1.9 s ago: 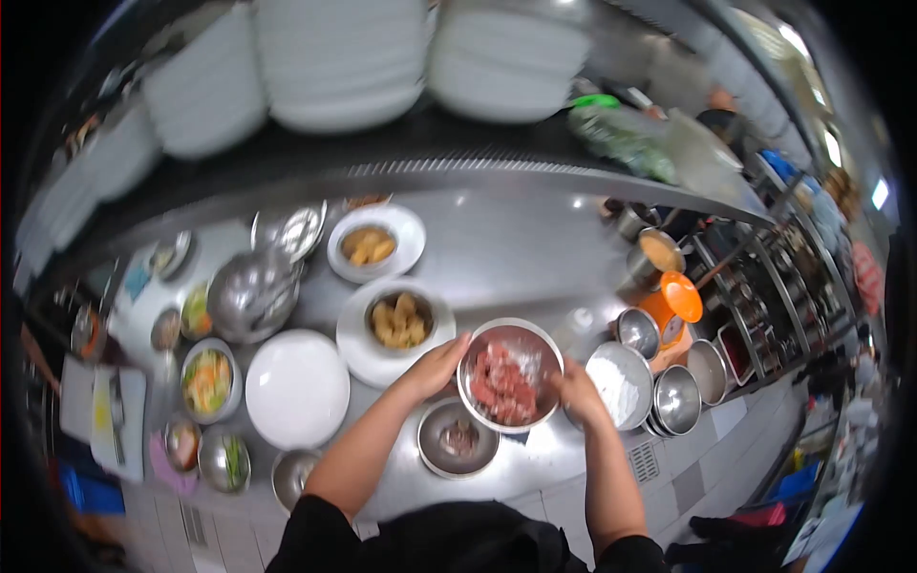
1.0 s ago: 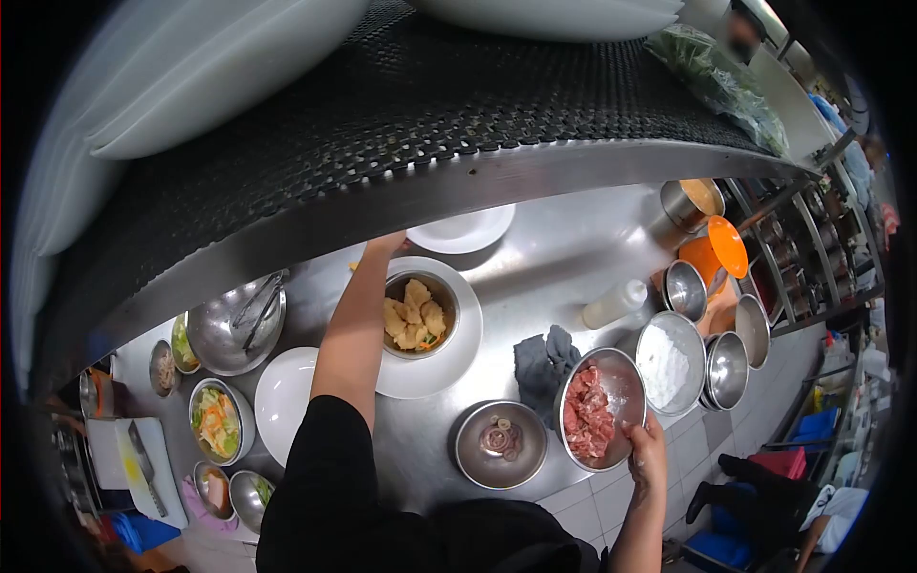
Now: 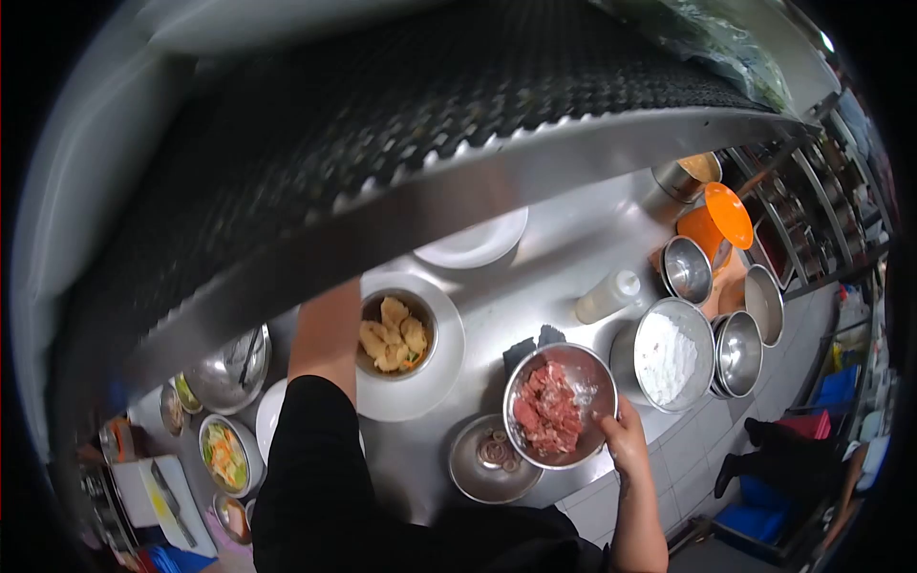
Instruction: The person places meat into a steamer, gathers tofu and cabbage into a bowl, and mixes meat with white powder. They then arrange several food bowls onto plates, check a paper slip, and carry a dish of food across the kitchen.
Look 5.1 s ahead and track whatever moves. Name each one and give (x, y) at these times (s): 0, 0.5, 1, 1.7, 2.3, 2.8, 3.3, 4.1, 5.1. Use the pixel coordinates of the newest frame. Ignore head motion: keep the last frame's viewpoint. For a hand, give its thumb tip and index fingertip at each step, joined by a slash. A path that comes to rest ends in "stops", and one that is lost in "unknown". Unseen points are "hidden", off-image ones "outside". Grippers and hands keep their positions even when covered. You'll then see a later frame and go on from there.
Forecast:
steel bowl of raw meat: (560, 405) (557, 376) (423, 299) hidden hidden (321, 173) stops
white takeout box of fried food: (327, 280) (327, 280) (327, 280) (327, 280) (327, 280) (297, 259) (411, 485) (447, 512) (460, 519)
white round plate: (471, 238) (471, 238) (471, 238) (471, 238) (471, 238) (471, 238) (471, 238) (471, 238) (464, 220)
left hand: (423, 186)/(407, 182) (329, 220)/(318, 214) (403, 338)/(410, 333) (308, 186)/(309, 185) (298, 295)/(296, 291) (283, 287)/(293, 276) (382, 522)/(378, 495) (455, 545)/(451, 535) (409, 242)/(397, 233)
right hand: (601, 411)/(598, 395) (597, 390)/(595, 366) (520, 311)/(513, 296) (624, 415)/(611, 415) (603, 420)/(590, 419) (751, 398)/(742, 389) (741, 300)/(739, 293) (731, 300)/(730, 298) (746, 307)/(745, 305)

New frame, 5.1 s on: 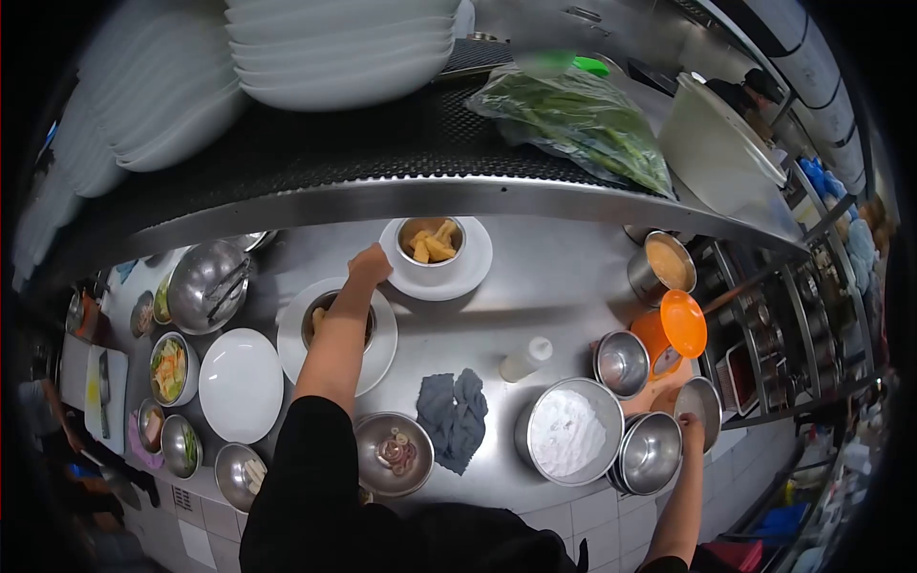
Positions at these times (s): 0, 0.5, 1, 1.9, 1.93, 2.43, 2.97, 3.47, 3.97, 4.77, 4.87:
white takeout box of fried food: (332, 497) (335, 498) (331, 493) (581, 545) (593, 542) (711, 500) (800, 532) (793, 569) hidden hidden hidden
white round plate: (436, 259) (456, 306) stops
small steel bowl of fried tofu: (431, 241) (451, 291) stops
left hand: (385, 261)/(380, 251) (353, 341)/(334, 310) (324, 519)/(326, 508) (547, 554)/(551, 542) (559, 551)/(563, 540) (692, 489)/(692, 487) (783, 518)/(781, 520) (786, 564)/(779, 568) unknown
right hand: (681, 415)/(681, 414) (677, 397)/(676, 397) (686, 410)/(685, 402) outside outside outside outside (698, 564)/(690, 568) unknown

